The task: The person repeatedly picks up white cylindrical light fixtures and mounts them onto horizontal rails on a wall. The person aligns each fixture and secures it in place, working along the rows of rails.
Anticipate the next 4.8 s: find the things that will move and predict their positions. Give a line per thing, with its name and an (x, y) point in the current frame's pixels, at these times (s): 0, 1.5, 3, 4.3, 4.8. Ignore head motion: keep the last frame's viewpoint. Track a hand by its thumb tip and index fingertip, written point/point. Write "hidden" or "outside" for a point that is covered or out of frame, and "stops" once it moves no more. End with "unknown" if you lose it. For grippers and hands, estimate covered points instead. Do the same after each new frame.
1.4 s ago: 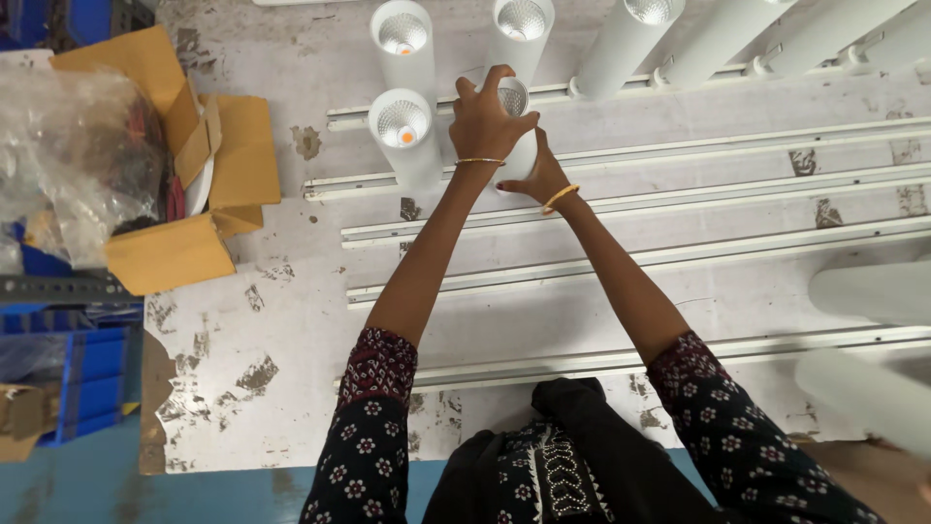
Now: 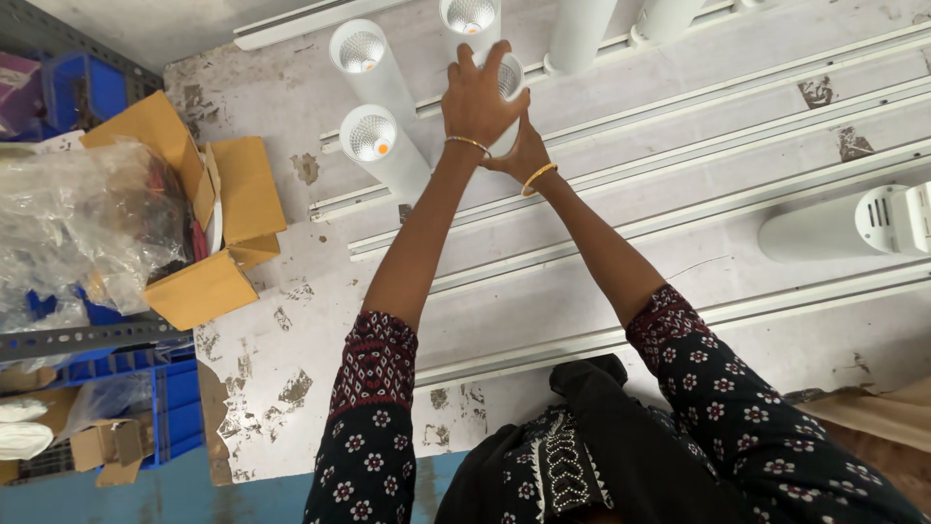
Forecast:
white cylindrical light fixture: (503, 105) (504, 117) (489, 122) (488, 122) (489, 132)
white cylindrical light fixture: hidden (789, 264) (789, 264) (789, 264) (765, 251)
left hand: (527, 92)/(508, 38) (525, 109)/(510, 62) (517, 114)/(506, 67) (513, 106)/(499, 63) (531, 165)/(487, 128)
right hand: (459, 160)/(520, 70) (497, 166)/(507, 126) (494, 175)/(501, 135) (733, 226)/(779, 201) (787, 244)/(811, 211)

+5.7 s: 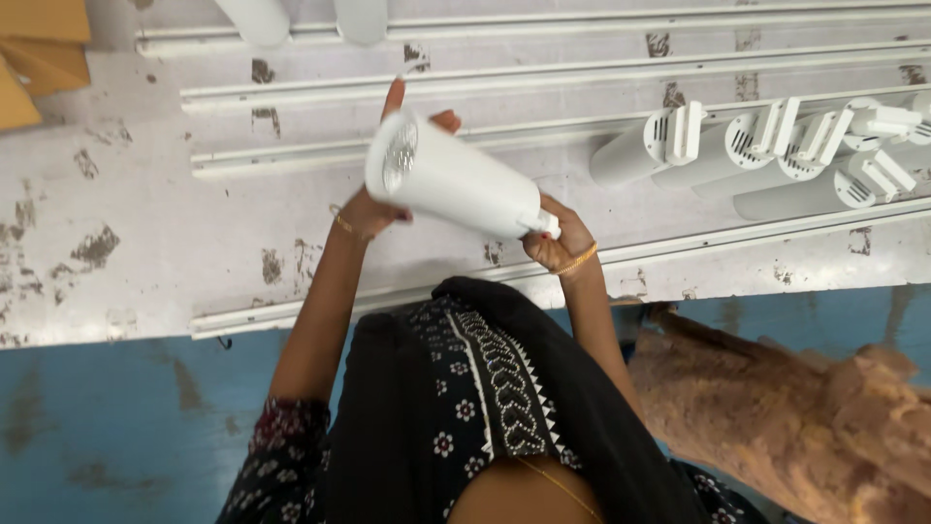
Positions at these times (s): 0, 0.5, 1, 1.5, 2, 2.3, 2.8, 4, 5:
white cylindrical light fixture: (458, 178) (460, 160) (476, 175) (479, 37) outside outside outside outside outside
left hand: (399, 218)/(391, 91) (413, 121)/(411, 114) (460, 199)/(461, 112) (486, 24)/outside outside outside outside outside outside
right hand: (545, 188)/(524, 195) (551, 186)/(527, 183) (541, 197)/(528, 211) (548, 137)/(535, 138) (525, 146)/(516, 148) (522, 132)/(513, 136) (514, 32)/(512, 40) (452, 53)/(464, 16) (462, 41)/(476, 12)

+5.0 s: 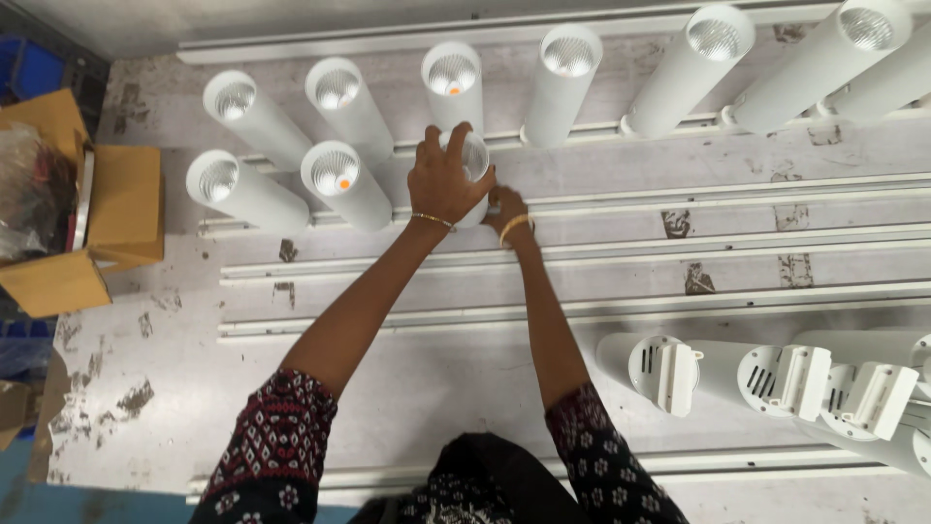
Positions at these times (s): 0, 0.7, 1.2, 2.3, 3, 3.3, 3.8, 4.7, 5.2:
left hand: (490, 171)/(467, 127) (489, 171)/(466, 126) (488, 169)/(465, 123) (496, 163)/(470, 117) (459, 373)/(451, 343) (407, 378)/(395, 362) (364, 434)/(363, 426) (367, 434)/(367, 421) (366, 439)/(371, 431)
right hand: (470, 216)/(483, 192) (464, 218)/(481, 190) (446, 219)/(487, 200) (469, 271)/(501, 234) (495, 382)/(511, 352) (499, 380)/(515, 350) (525, 401)/(538, 383) (634, 375)/(666, 367) (653, 336)/(725, 339)

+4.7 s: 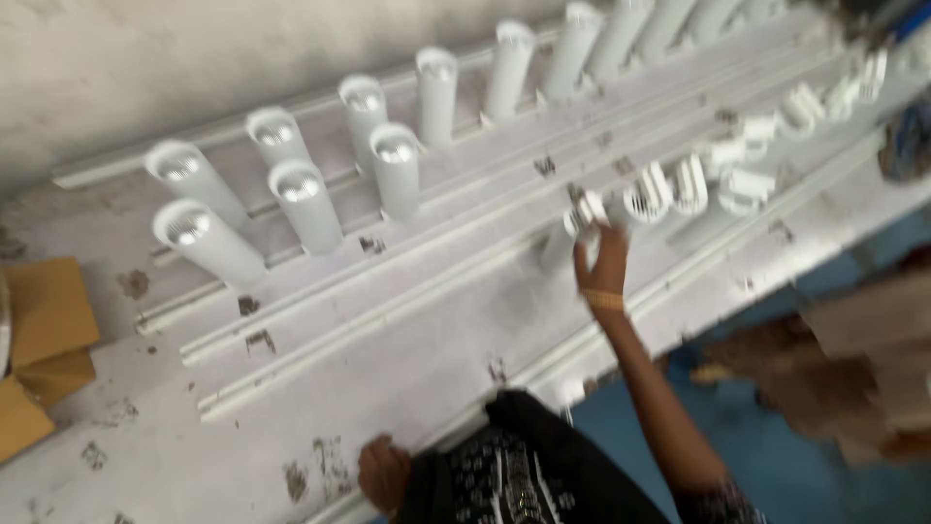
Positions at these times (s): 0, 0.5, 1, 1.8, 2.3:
white cylindrical light fixture: (573, 233) (571, 244) (430, 353) (349, 387) (364, 370)
left hand: (391, 444)/(386, 433) (392, 448)/(394, 439) (369, 390)/(411, 367) (295, 386)/(294, 354) (330, 375)/(307, 330)
right hand: (575, 248)/(590, 229) (572, 227)/(611, 207) (471, 338)/(484, 297) (435, 414)/(421, 375) (463, 380)/(458, 346)

